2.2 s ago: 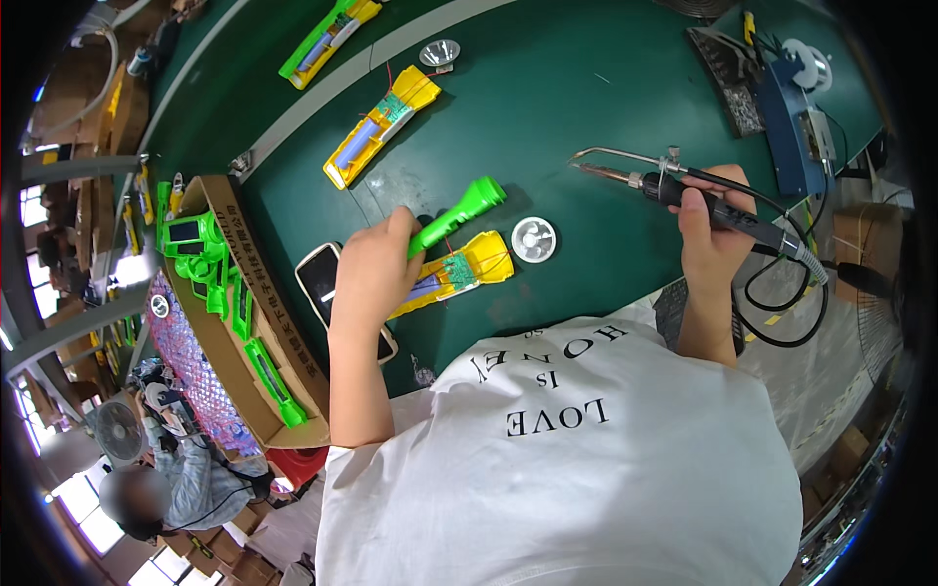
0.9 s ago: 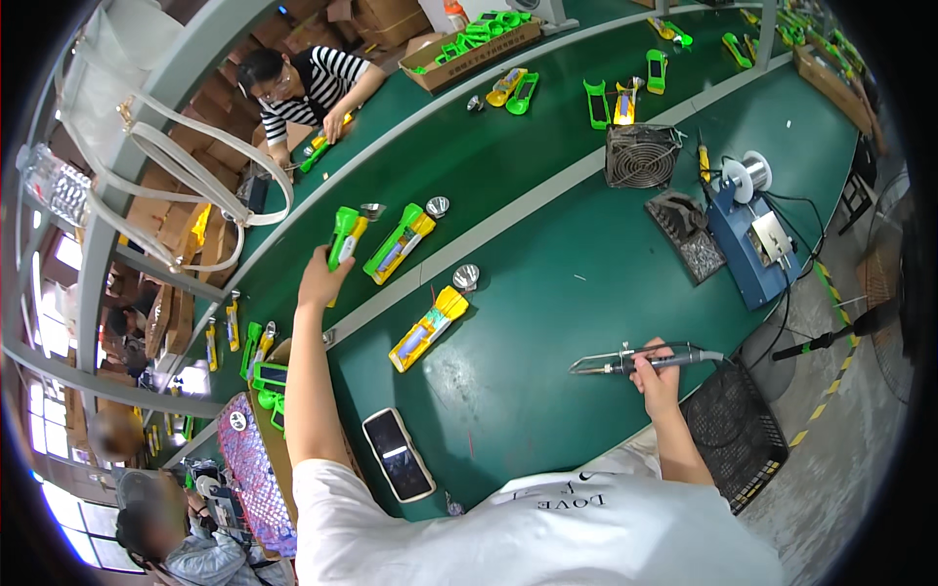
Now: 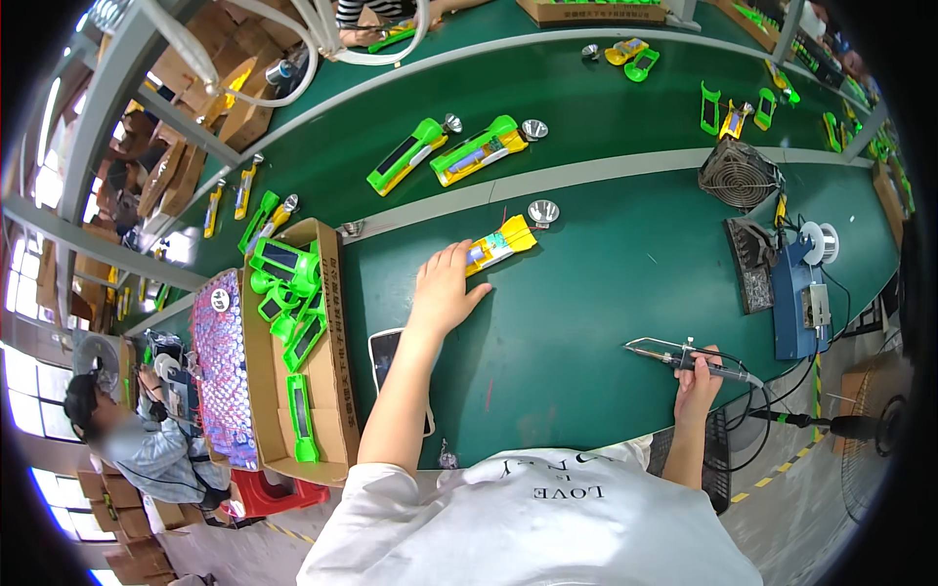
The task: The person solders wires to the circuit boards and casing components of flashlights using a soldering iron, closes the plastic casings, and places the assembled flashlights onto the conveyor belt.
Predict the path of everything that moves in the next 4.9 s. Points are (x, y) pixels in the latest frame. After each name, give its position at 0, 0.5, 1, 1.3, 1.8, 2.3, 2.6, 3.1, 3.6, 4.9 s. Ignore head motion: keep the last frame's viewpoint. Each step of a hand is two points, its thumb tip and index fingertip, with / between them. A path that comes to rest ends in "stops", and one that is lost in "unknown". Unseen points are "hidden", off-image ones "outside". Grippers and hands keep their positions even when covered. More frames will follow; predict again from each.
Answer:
soldering iron with solder feed tube: (699, 365) (698, 356) (619, 267) (612, 286) (607, 307) (587, 325) (586, 324) (572, 335) (572, 336) (556, 338)
yellow flashlight body with circuit board and reflector: (491, 248) (498, 321) (492, 324) (495, 317) (491, 321) (488, 315) (489, 318) (484, 323) (477, 322) (477, 326)
left hand: (479, 278)/(465, 243) (489, 353)/(479, 321) (482, 328)/(482, 320) (495, 337)/(490, 326) (486, 341)/(484, 334) (478, 326)/(478, 316) (483, 329)/(479, 321) (478, 330)/(477, 325) (470, 330)/(468, 326) (465, 328)/(465, 326)
right hand: (702, 354)/(696, 357) (707, 348)/(702, 349) (613, 267)/(616, 253) (622, 286)/(621, 274) (612, 311)/(618, 298) (584, 348)/(593, 313) (582, 343)/(591, 313) (567, 345)/(580, 323) (561, 347)/(577, 328) (544, 360)/(557, 328)

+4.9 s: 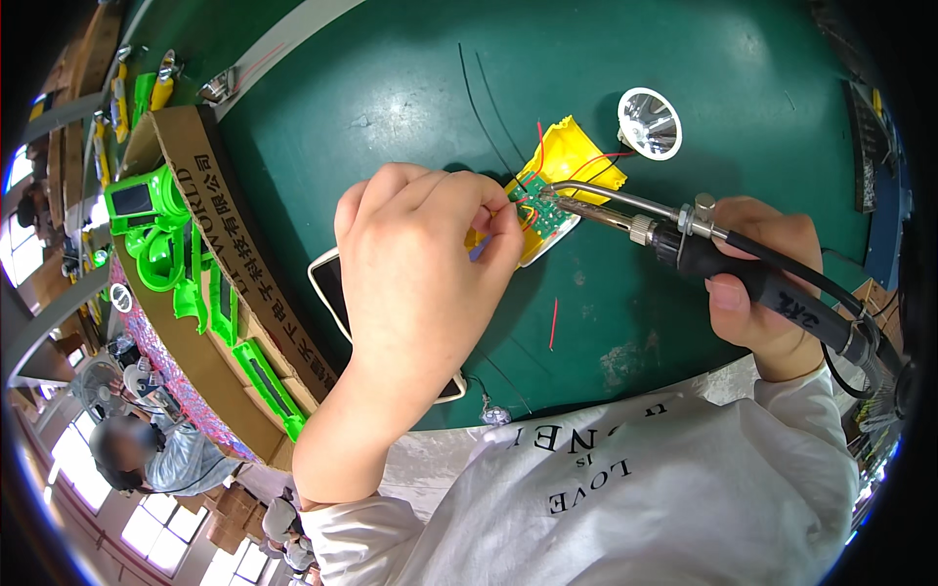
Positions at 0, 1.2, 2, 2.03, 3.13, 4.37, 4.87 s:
yellow flashlight body with circuit board and reflector: (520, 217) (519, 217) (513, 225) (513, 225) (525, 201) stops
left hand: (485, 213)/(485, 211) (493, 210)/(487, 210) (475, 390)/(484, 378) (488, 385)/(498, 372) (500, 244)/(499, 248) (503, 241)/(497, 253) (507, 240)/(501, 253)
right hand: (686, 305)/(717, 237) (688, 296)/(716, 229) (710, 282)/(735, 212) (709, 282)/(733, 214) (721, 285)/(736, 229) (717, 276)/(728, 240) (716, 276)/(726, 236)

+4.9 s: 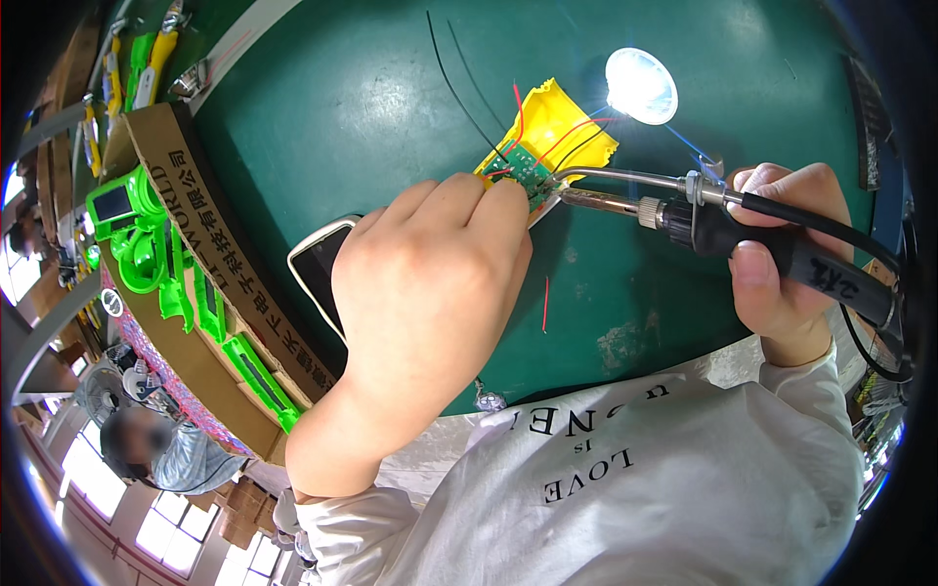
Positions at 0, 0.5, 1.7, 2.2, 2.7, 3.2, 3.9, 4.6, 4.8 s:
soldering iron with solder feed tube: (727, 236) (725, 238) (749, 152) (728, 89) (814, 97) (869, 129) (874, 157) hidden hidden
yellow flashlight body with circuit board and reflector: (517, 173) (519, 173) (522, 177) (529, 171) (521, 178) (663, 237) stops
green flashlight casing half: (259, 378) (259, 378) (259, 378) (259, 378) (259, 378) (259, 378) (237, 420) (603, 181) (576, 159)
left hand: (495, 221)/(487, 236) (498, 220)/(487, 236) (493, 217)/(485, 226) (499, 210)/(487, 210) (506, 252)/(476, 191) (428, 317)/(375, 296) (260, 433)/(223, 428) (669, 272)/(608, 180) (670, 274)/(586, 170)
right hand: (729, 262)/(738, 217) (730, 264)/(741, 221) (792, 153)/(761, 114) (759, 76)/(721, 61) (845, 98)/(815, 74) unknown

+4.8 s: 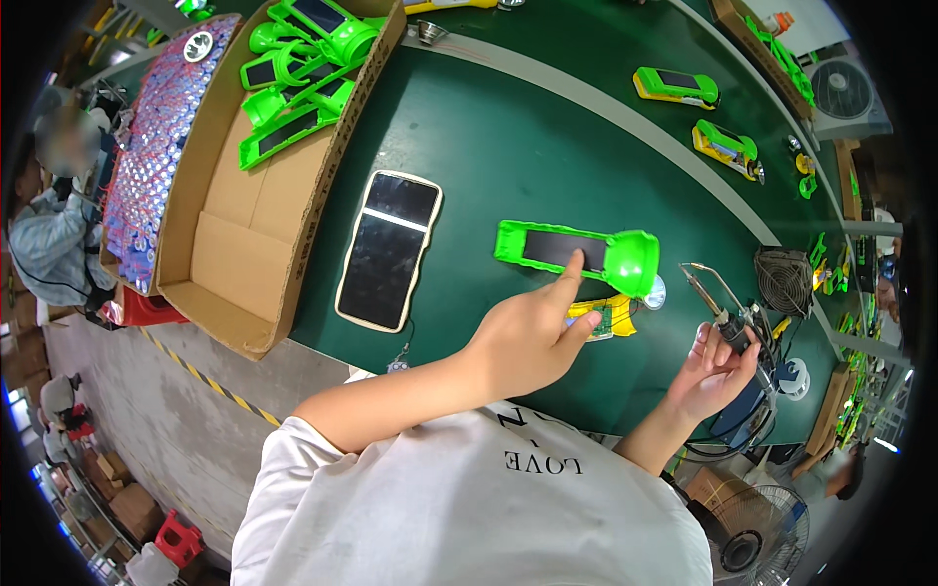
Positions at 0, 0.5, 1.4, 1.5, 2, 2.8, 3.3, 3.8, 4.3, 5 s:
soldering iron with solder feed tube: (733, 333) (728, 330) (664, 262) (661, 266) (673, 287) (616, 270) (666, 272) (679, 284) (669, 281) (661, 277)
yellow flashlight body with circuit board and reflector: (595, 319) (595, 319) (595, 319) (595, 319) (578, 316) (465, 330) stops
green flashlight casing half: (575, 253) (541, 250) (555, 274) stops
left hand: (589, 322)/(572, 262) (609, 299)/(607, 266) (548, 315)/(549, 310) (551, 315)/(552, 309) (563, 318)/(568, 311) (495, 310)/(494, 301) (581, 331)/(584, 313) (569, 336)/(571, 332) (560, 319)/(557, 312) (548, 366)/(549, 341)
right hand: (758, 349)/(746, 324) (751, 347)/(741, 324) (696, 263)/(672, 254) (695, 267)/(671, 256) (700, 292)/(681, 276) (628, 276)/(630, 257) (683, 284)/(674, 266) (695, 295)/(687, 276) (686, 291)/(677, 271) (680, 288)/(668, 268)

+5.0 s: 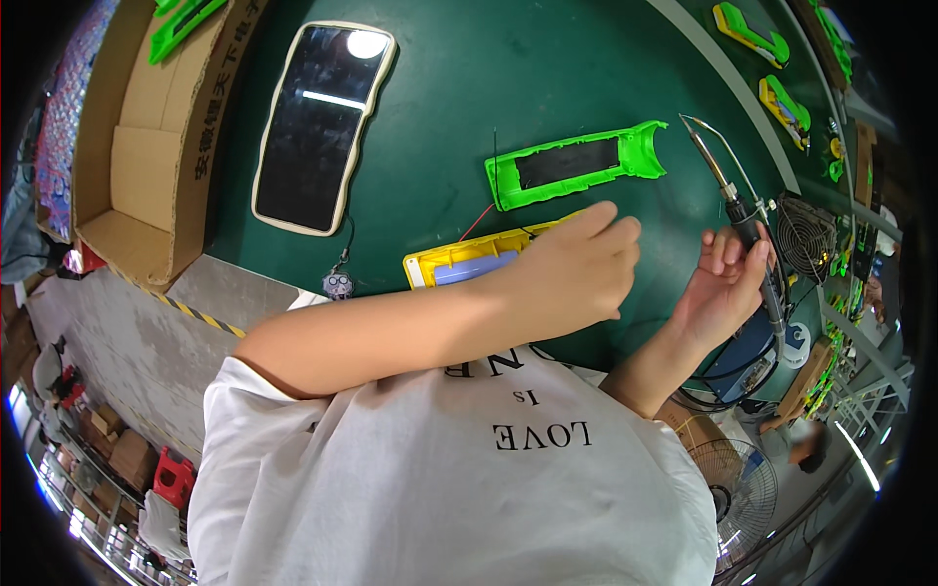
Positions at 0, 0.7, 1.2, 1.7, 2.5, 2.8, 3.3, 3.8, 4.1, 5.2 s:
soldering iron with solder feed tube: (744, 229) (731, 211) (677, 227) (682, 208) (642, 205) (632, 202) (625, 195) (622, 191) (619, 189) (611, 179)
green flashlight casing half: (575, 164) (579, 158) (573, 155) (566, 151) (557, 144) (555, 141) (554, 140) (551, 137) (549, 136) (543, 130)
left hand: (599, 303)/(605, 274) (514, 179)/(512, 163) (496, 188)/(493, 187) (494, 170)/(491, 164) (470, 160)/(464, 161) (466, 158)/(461, 159) (463, 157)/(459, 155) (460, 153)/(458, 152) (458, 150)/(455, 152) (450, 144)/(443, 147)
right hand: (764, 248)/(752, 220) (756, 237)/(744, 205) (695, 218)/(698, 216) (694, 212)/(697, 198) (652, 202)/(652, 193) (632, 196)/(634, 188) (623, 192)/(628, 182) (619, 187)/(626, 178) (617, 185)/(624, 176) (608, 174)/(616, 165)

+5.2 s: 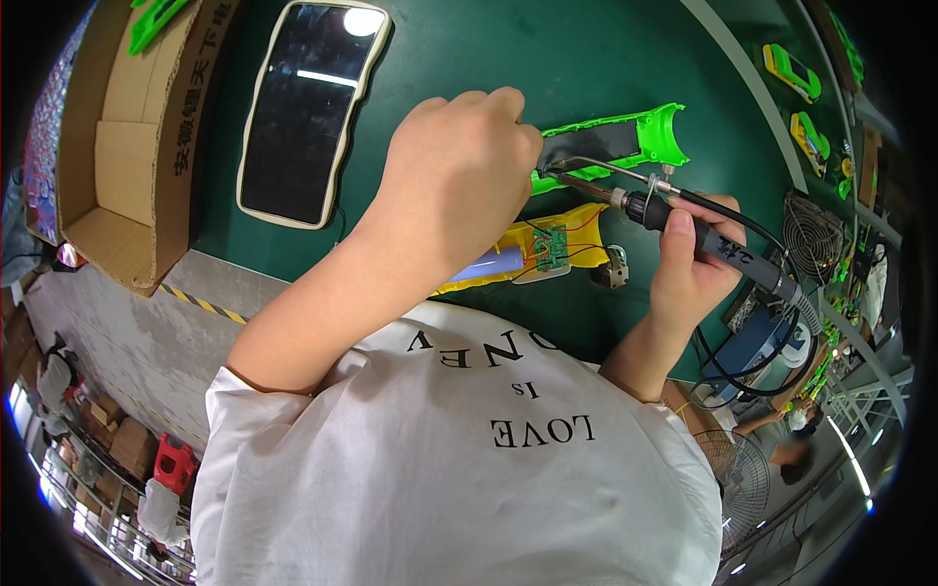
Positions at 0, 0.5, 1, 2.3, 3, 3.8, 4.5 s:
soldering iron with solder feed tube: (665, 217) (667, 215) (669, 213) (695, 136) (713, 158) (710, 168) (712, 192)
green flashlight casing half: (595, 148) (590, 144) (586, 140) (555, 141) (523, 146) (511, 148) (532, 129)
left hand: (504, 159)/(498, 163) (499, 156)/(494, 158) (497, 154)/(492, 156) (533, 201)/(545, 172) (552, 208)/(559, 196) (556, 216)/(561, 193) (528, 171)/(542, 161)

